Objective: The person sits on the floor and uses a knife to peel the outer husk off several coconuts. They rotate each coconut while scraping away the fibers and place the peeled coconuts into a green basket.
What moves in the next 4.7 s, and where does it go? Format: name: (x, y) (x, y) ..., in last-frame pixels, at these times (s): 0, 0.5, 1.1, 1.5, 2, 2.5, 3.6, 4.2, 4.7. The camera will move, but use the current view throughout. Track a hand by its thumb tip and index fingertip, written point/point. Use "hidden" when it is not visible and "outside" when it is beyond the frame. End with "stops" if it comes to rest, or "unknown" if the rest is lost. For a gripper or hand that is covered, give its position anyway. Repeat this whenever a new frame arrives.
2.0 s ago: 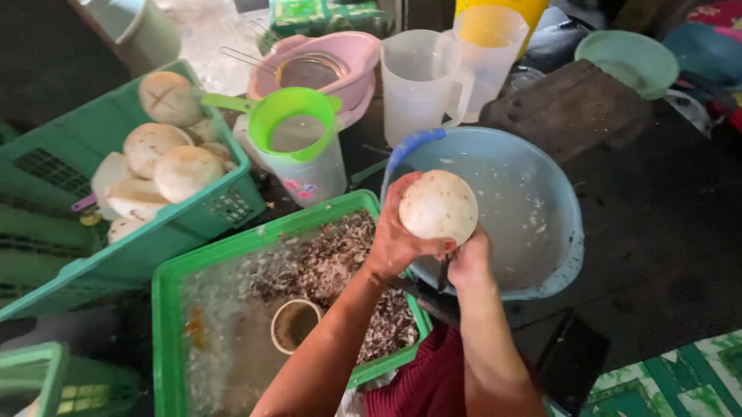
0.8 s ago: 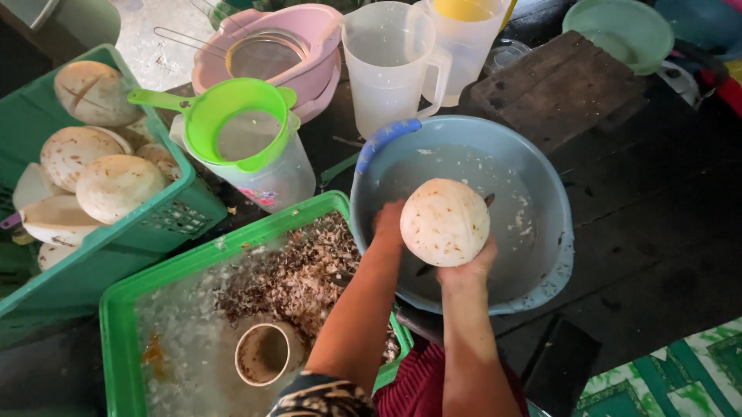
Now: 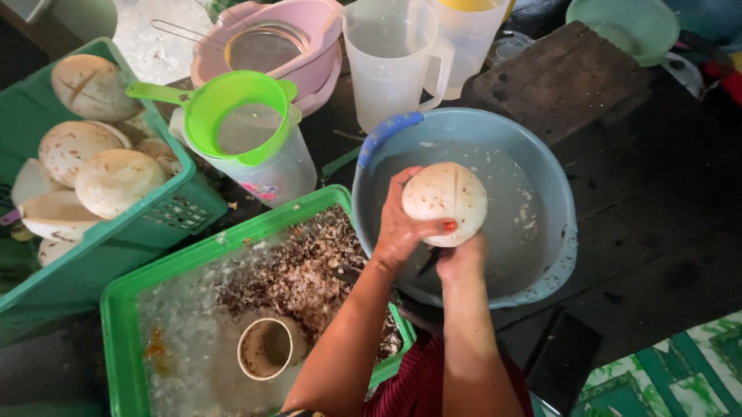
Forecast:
round peeled coconut: (445, 204) (426, 196) (428, 208) (433, 209) (424, 216) (422, 228) (446, 212) (440, 201) (326, 251)
black peeling knife: (431, 257) (474, 203) (477, 207) (481, 206) (464, 199) (446, 215) (501, 197) (498, 198) (388, 239)
left hand: (448, 230)/(412, 167) (422, 199)/(403, 160) (436, 233)/(415, 168) (439, 209)/(422, 171) (429, 212)/(418, 177) (444, 227)/(423, 199) (423, 189)/(410, 172) (436, 229)/(407, 159) (345, 315)/(276, 214)
right hand: (468, 208)/(460, 209) (449, 200)/(463, 188) (445, 214)/(465, 193) (447, 220)/(468, 199) (425, 228)/(456, 200) (432, 241)/(446, 204) (480, 223)/(496, 201) (466, 213)/(482, 195) (385, 225)/(387, 206)

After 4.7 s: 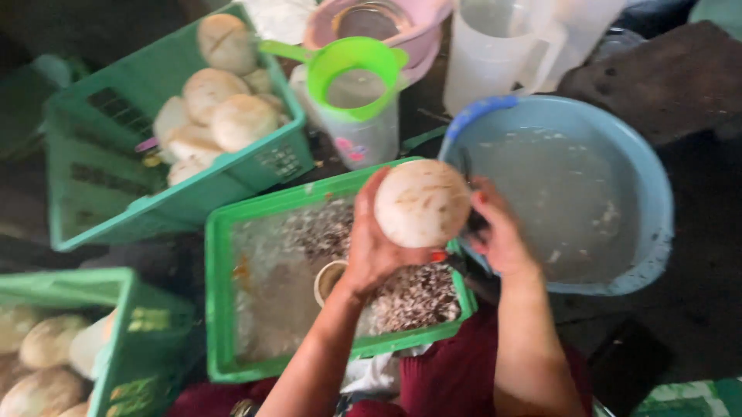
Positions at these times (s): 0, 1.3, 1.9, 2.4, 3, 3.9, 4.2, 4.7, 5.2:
round peeled coconut: (422, 204) (334, 300) (335, 302) (341, 307) (341, 299) (338, 307) (333, 298) (339, 301) (342, 298)
black peeling knife: (473, 208) (338, 285) (348, 272) (380, 255) (337, 268) (369, 262) (336, 272) hidden hidden
left hand: (433, 263)/(380, 164) (358, 324)/(334, 276) (363, 346)/(335, 272) (361, 355)/(344, 276) (366, 337)/(337, 274) (354, 346)/(332, 271) (358, 332)/(332, 263) (360, 337)/(333, 276) (370, 336)/(332, 264)
right hand: (476, 192)/(475, 179) (343, 304)/(345, 303) (349, 291)/(354, 275) (373, 260)/(366, 256) (340, 283)/(342, 273) (363, 264)/(359, 259) (342, 291)/(341, 290) (345, 289)/(344, 296) (364, 273)/(372, 262)

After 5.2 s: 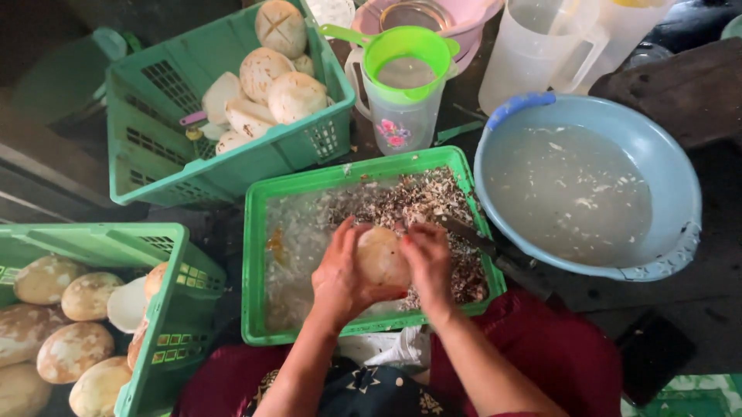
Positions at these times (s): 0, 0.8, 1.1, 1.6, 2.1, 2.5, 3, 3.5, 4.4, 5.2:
black peeling knife: hidden (369, 230) (371, 231) (416, 222) (415, 219) (406, 208) (385, 214) (425, 214) (414, 218) (405, 217)
left hand: (403, 295)/(371, 228) (397, 278)/(371, 240) (396, 275)/(371, 241) (407, 297)/(380, 238) (407, 289)/(379, 220) (408, 288)/(381, 222) (406, 288)/(386, 224) (406, 296)/(365, 254) (408, 275)/(354, 221) (405, 294)/(381, 226)
right hand: (400, 238)/(407, 230) (379, 241)/(377, 229) (381, 241)/(376, 226) (413, 226)/(407, 224) (397, 222)/(398, 227) (405, 221)/(401, 214) (387, 228)/(388, 225) (422, 218)/(415, 218) (411, 225)/(402, 224) (403, 230)/(403, 227)

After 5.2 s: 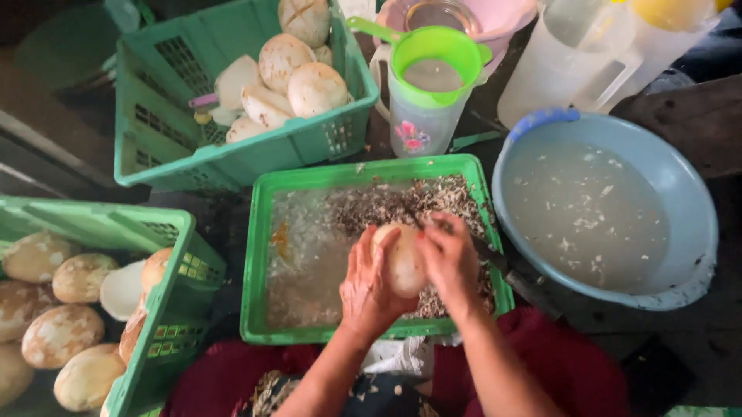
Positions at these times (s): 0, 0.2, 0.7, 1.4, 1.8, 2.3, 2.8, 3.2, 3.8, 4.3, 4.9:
round peeled coconut: (398, 261) (396, 258) (347, 217) (209, 104) (207, 121) stops
black peeling knife: (422, 225) (385, 232) (440, 210) (428, 217) (442, 225) (440, 230) (434, 234) (424, 201) (407, 242) (418, 242) (408, 233)
curved piece of coconut flesh: (265, 107) (265, 107) (265, 107) (265, 107) (265, 107) (262, 103) (242, 37) (362, 221) (389, 284) (391, 270) (395, 278)
left hand: (415, 302)/(397, 232) (410, 299)/(385, 234) (365, 236)/(306, 193) (236, 134)/(213, 116) (172, 144)/(149, 122) (209, 130)/(183, 102) (240, 106)/(188, 57) (338, 195)/(333, 193) (403, 300)/(383, 285) (409, 288)/(391, 255) (410, 294)/(392, 268)
right hand: (419, 238)/(419, 234) (393, 247)/(394, 243) (436, 220)/(438, 214) (425, 227)/(422, 219) (439, 230)/(434, 225) (435, 229)/(431, 223) (428, 224)/(423, 215) (417, 218)/(416, 197) (404, 259)/(407, 253) (410, 256)/(404, 248) (403, 245)/(405, 236)

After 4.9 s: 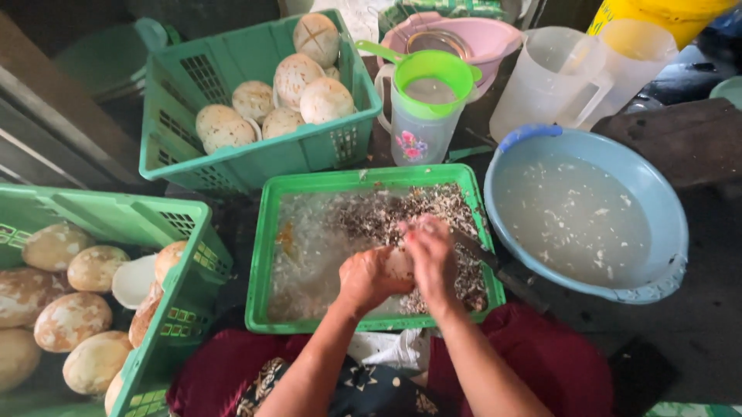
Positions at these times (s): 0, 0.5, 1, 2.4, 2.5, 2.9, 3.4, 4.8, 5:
black peeling knife: (409, 226) (408, 220) (395, 232) (416, 220) (424, 225) (421, 219) (414, 218) (389, 231) (423, 215)
left hand: (410, 283)/(394, 260) (413, 282)/(395, 262) (412, 276)/(397, 267) (417, 284)/(392, 257) (418, 288)/(396, 256) (416, 278)/(395, 249) (420, 288)/(390, 247) (425, 288)/(408, 258) (426, 291)/(406, 258)
right hand: (404, 236)/(406, 229) (407, 239)/(409, 238) (401, 240)/(402, 236) (412, 229)/(412, 224) (424, 227)/(415, 224) (415, 228)/(407, 221) (413, 224)/(406, 221) (402, 241)/(402, 232) (422, 228)/(424, 227)

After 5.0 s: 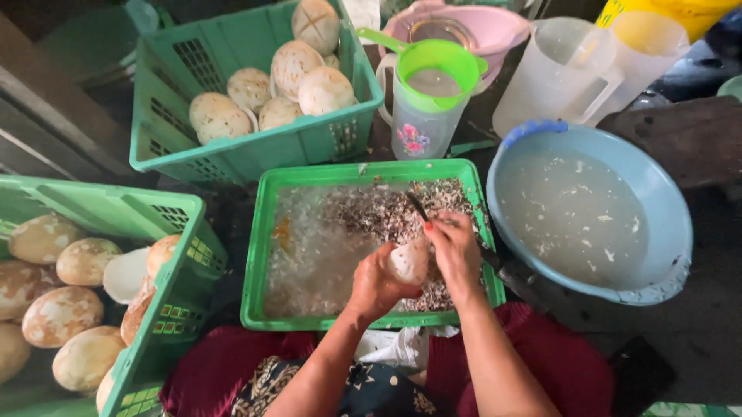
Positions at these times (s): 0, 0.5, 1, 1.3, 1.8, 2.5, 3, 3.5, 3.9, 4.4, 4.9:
black peeling knife: (421, 212) (433, 218) (393, 235) (413, 219) (415, 215) (391, 221) (417, 220) (394, 226) (422, 218) (404, 218) (392, 227)
curved piece of coconut flesh: (407, 263) (400, 254) (400, 252) (402, 256) (395, 259) (394, 257) (396, 259) (389, 249) (398, 263) (394, 256) (389, 255)
left hand: (422, 290)/(403, 255) (423, 282)/(397, 257) (419, 286)/(410, 272) (417, 279)/(406, 272) (410, 282)/(392, 263) (422, 278)/(404, 251) (418, 279)/(399, 257) (407, 274)/(393, 251) (415, 288)/(399, 255) (418, 285)/(398, 260) (415, 281)/(399, 256)
right hand: (420, 226)/(421, 224) (431, 220)/(418, 216) (398, 248)/(395, 243) (410, 237)/(404, 231) (411, 219)/(403, 220) (399, 228)/(395, 226) (409, 229)/(404, 227) (397, 238)/(396, 231) (416, 226)/(408, 227) (401, 227)/(393, 223) (400, 239)/(396, 237)

